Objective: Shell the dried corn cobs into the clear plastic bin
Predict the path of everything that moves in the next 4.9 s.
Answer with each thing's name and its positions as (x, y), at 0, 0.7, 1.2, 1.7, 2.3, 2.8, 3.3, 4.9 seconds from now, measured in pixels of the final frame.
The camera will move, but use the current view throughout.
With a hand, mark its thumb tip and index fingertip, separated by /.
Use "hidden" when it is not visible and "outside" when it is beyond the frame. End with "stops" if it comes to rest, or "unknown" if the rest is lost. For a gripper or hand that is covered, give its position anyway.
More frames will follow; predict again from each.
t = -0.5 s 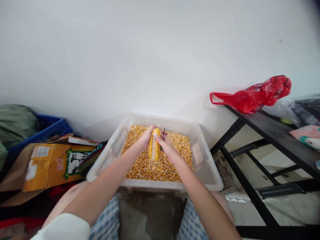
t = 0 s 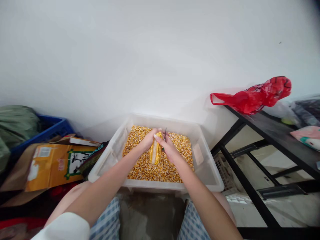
yellow dried corn cob: (157, 148) (156, 147) (156, 148) (155, 147) (153, 144) (154, 143) (152, 141) (149, 138)
green-handled screwdriver: (165, 134) (164, 135) (163, 140) (163, 136) (162, 138) (161, 139) stops
left hand: (160, 130)/(168, 135) (160, 129)/(167, 133) (159, 129)/(165, 134) (157, 128)/(162, 133) (154, 128)/(163, 129) (153, 128)/(160, 127) unknown
right hand: (157, 138)/(157, 132) (155, 142)/(157, 132) (158, 138)/(156, 133) (152, 144)/(159, 130) (152, 148)/(154, 133) (153, 148)/(154, 137) (151, 151)/(154, 141) (152, 148)/(156, 145)

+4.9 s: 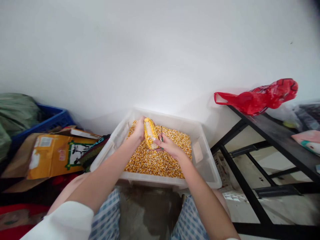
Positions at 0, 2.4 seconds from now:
yellow dried corn cob: (150, 133) (152, 140)
left hand: (146, 118)/(153, 121) (147, 127)/(149, 129)
right hand: (154, 143)/(157, 141) (148, 151)/(155, 145)

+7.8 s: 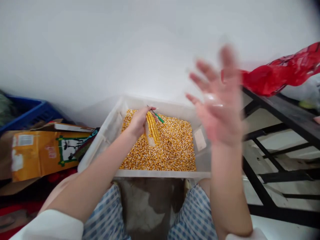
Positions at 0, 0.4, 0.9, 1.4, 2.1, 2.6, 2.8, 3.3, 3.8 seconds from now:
yellow dried corn cob: (152, 129) (150, 125) (148, 126) (151, 132) (153, 133) (155, 133) (159, 128) (173, 123) (173, 125)
green-handled screwdriver: (158, 117) (146, 112) (151, 115) (149, 117) (154, 117) (156, 116) (135, 113) (163, 124) (164, 126)
left hand: (152, 107)/(156, 109) (144, 106)/(147, 108) (141, 108)/(145, 111) (147, 106)/(151, 108) (148, 105)/(152, 109) (144, 104)/(149, 109) (131, 100)/(137, 108) (173, 134)/(165, 129) (173, 136)/(167, 129)
right hand: (182, 108)/(187, 85) (146, 135)/(152, 115) (145, 134)/(149, 118) (150, 130)/(147, 123) (151, 124)/(149, 119) (151, 124)/(150, 120) (163, 117)/(154, 121) (176, 113)/(172, 114) (179, 111)/(173, 114)

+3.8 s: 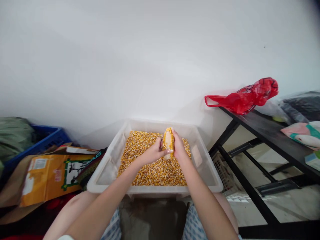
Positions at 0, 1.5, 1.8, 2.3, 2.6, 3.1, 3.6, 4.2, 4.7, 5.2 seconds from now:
yellow dried corn cob: (169, 143) (168, 143) (168, 143) (169, 140) (168, 139) (168, 140) (166, 139) (165, 139) (164, 138) (163, 136)
left hand: (169, 152)/(164, 147) (171, 150)/(163, 146) (168, 145)/(160, 145) (169, 148)/(161, 145) (167, 148)/(160, 146) (167, 149)/(161, 146) (166, 147)/(160, 146) (166, 149)/(159, 147) (165, 147)/(159, 146) (164, 145)/(158, 145)
right hand: (173, 131)/(169, 133) (171, 131)/(170, 132) (170, 133)/(171, 132) (174, 132)/(174, 132) (172, 132)/(173, 130) (172, 132)/(173, 131) (172, 131)/(175, 126) (166, 136)/(172, 127) (163, 140)/(170, 126) (166, 137)/(170, 126)

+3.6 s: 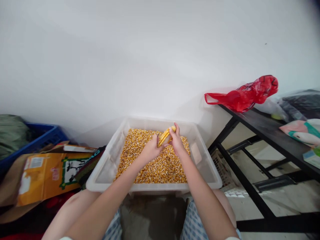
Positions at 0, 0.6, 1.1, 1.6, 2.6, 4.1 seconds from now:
yellow dried corn cob: (166, 137) (165, 137) (164, 136) (163, 134) (160, 133) (152, 138)
left hand: (166, 145)/(160, 144) (165, 146)/(159, 144) (165, 145)/(158, 144) (164, 143)/(157, 143) (156, 133)/(148, 125) (143, 127)/(149, 130)
right hand: (172, 129)/(174, 124) (165, 134)/(171, 125) (163, 138)/(170, 124) (165, 134)/(169, 124) (171, 130)/(170, 130) (148, 150)/(151, 142)

